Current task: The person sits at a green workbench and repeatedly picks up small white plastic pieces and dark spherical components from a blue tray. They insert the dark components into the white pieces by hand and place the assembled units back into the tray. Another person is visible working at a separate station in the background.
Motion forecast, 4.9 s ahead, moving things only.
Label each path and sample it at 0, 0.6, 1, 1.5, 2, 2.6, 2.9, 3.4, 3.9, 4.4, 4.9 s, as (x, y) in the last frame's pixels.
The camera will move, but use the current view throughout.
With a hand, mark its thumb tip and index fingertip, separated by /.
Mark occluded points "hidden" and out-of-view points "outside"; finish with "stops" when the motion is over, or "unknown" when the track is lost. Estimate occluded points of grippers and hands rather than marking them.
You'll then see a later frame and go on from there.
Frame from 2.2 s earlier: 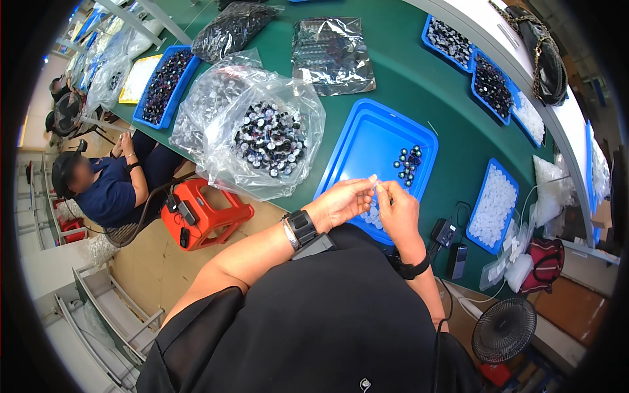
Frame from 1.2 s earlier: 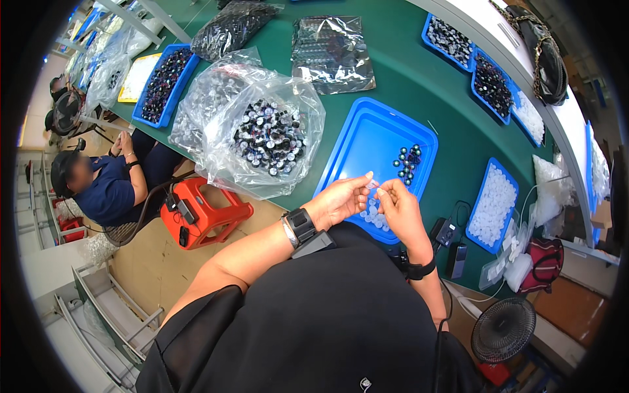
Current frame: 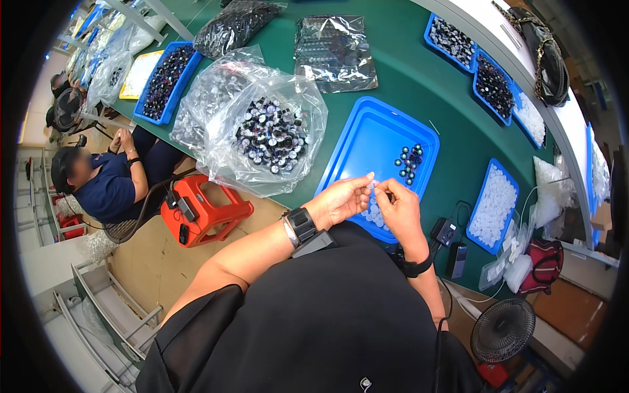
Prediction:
white plastic cap: (374, 184) (375, 183) (375, 186) (376, 184) (383, 181) stops
dark round wired component: (389, 196) (390, 190) (386, 188) (382, 185) (376, 181) stops
left hand: (370, 174)/(371, 185) (375, 180)/(376, 186) (377, 189)/(377, 185) (379, 194)/(373, 185) (382, 187)/(379, 187) stops
right hand: (380, 190)/(381, 192) (379, 187)/(378, 188) (381, 187)/(381, 182) (377, 184)/(378, 186) (389, 178)/(390, 181) (390, 181)/(390, 180) (391, 178)/(389, 178) (391, 179)/(389, 180) stops

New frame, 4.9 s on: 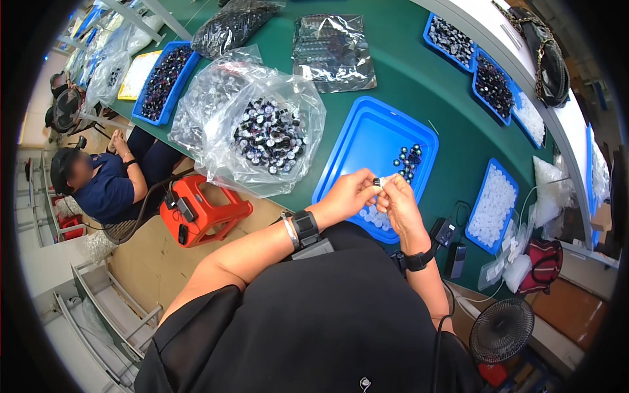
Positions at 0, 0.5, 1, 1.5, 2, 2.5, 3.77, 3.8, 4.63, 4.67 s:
white plastic cap: hidden hidden hidden hidden hidden (395, 172) (372, 168) (372, 169) (360, 174) (360, 175)
dark round wired component: hidden hidden hidden (403, 179) (404, 181) hidden (401, 192) (401, 192) (390, 198) (390, 198)
left hand: (378, 188)/(375, 186) (369, 171)/(377, 184) (294, 150)/(306, 155) (373, 187)/(373, 182) (384, 191)/(388, 185) (394, 173)/(393, 177) (363, 159)/(376, 163) (364, 160)/(376, 162) (356, 152)/(370, 174) (356, 152)/(370, 174)
right hand: (386, 177)/(385, 183) (372, 184)/(375, 175) (374, 193)/(376, 189) (402, 192)/(401, 190) (403, 191)/(405, 185) (398, 168)/(397, 167) (386, 178)/(389, 178) (387, 178)/(390, 179) (378, 184)/(382, 185) (378, 183)/(382, 185)

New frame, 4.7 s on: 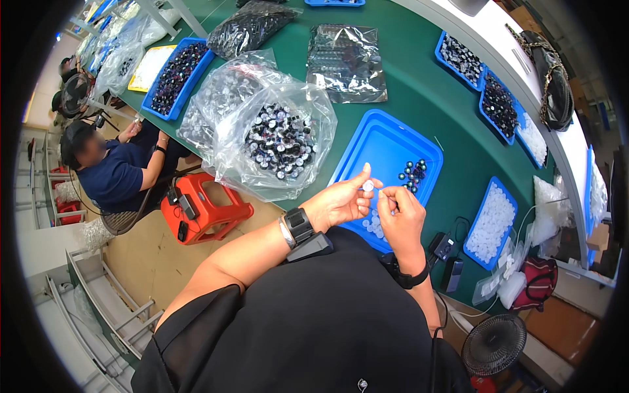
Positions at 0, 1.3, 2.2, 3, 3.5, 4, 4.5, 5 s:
white plastic cap: (368, 186) (378, 188) stops
dark round wired component: (395, 210) (400, 204) (394, 201) (394, 200) stops
left hand: (365, 164)/(377, 186) (374, 178)/(377, 188) (378, 178)/(384, 188) (378, 176)/(382, 188) (375, 176)/(382, 187) (374, 177)/(380, 189) (378, 181)/(381, 192) (381, 190)/(385, 191)

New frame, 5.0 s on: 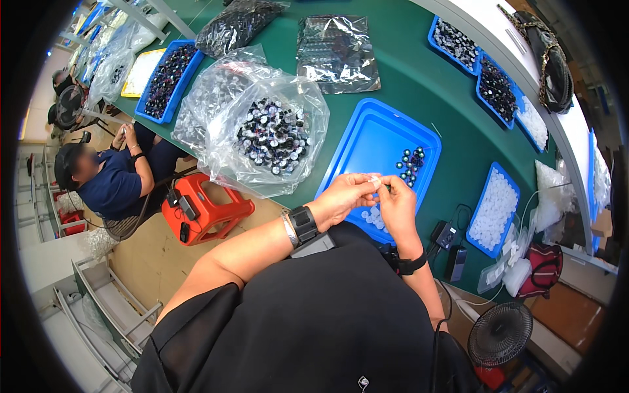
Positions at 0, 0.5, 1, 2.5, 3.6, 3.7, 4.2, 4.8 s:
dark round wired component: (387, 188) hidden hidden (381, 183) (381, 181) (380, 182) (383, 185) (372, 189)
right hand: (380, 185)/(377, 183) (380, 184)/(379, 181) (382, 183)/(382, 179) (392, 179)/(391, 178) (390, 179)/(387, 183) (390, 180)/(387, 184) (389, 178)/(386, 179) (368, 193)/(377, 189)

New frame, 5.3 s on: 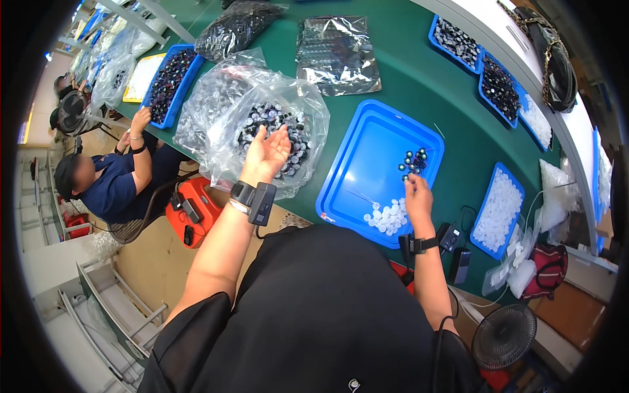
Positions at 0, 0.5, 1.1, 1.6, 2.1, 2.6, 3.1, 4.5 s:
dark round wired component: (406, 178) (401, 188) (401, 190) (401, 188) (403, 198) (404, 209) (404, 206) (398, 202)
metal tweezers: (360, 196) (362, 192) (365, 188) (358, 182) hidden hidden hidden hidden
left hand: (267, 127)/(283, 130) (370, 199)/(370, 196) (365, 189)/(370, 182) (379, 199)/(384, 191) (378, 180)/(386, 183) (369, 178)/(378, 180) (369, 171)/(380, 180) (375, 176)/(380, 182)
right hand: (406, 184)/(410, 177) (400, 191)/(404, 186) (401, 197)/(403, 191) (405, 195)/(405, 190) (396, 196)/(396, 199) (389, 197)/(390, 198) (388, 196)/(388, 197) (386, 191)/(390, 189)

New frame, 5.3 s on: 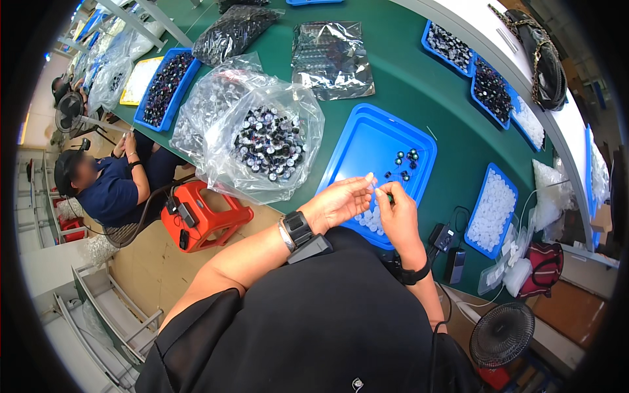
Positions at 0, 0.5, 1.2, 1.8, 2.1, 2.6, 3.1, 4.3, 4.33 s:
dark round wired component: (390, 198) hidden hidden (385, 194) (385, 192) (381, 190) (377, 187) stops
left hand: (368, 175)/(373, 183) (368, 177)/(372, 184) (366, 175)/(370, 182) (369, 180)/(371, 184) (371, 182)/(374, 181) (376, 192)/(374, 181) stops
right hand: (380, 192)/(383, 194) (381, 192)/(381, 189) (381, 190)/(381, 188) (379, 189)/(379, 189) (377, 190)/(377, 189) (377, 189)/(378, 184) (388, 182)/(388, 184) stops

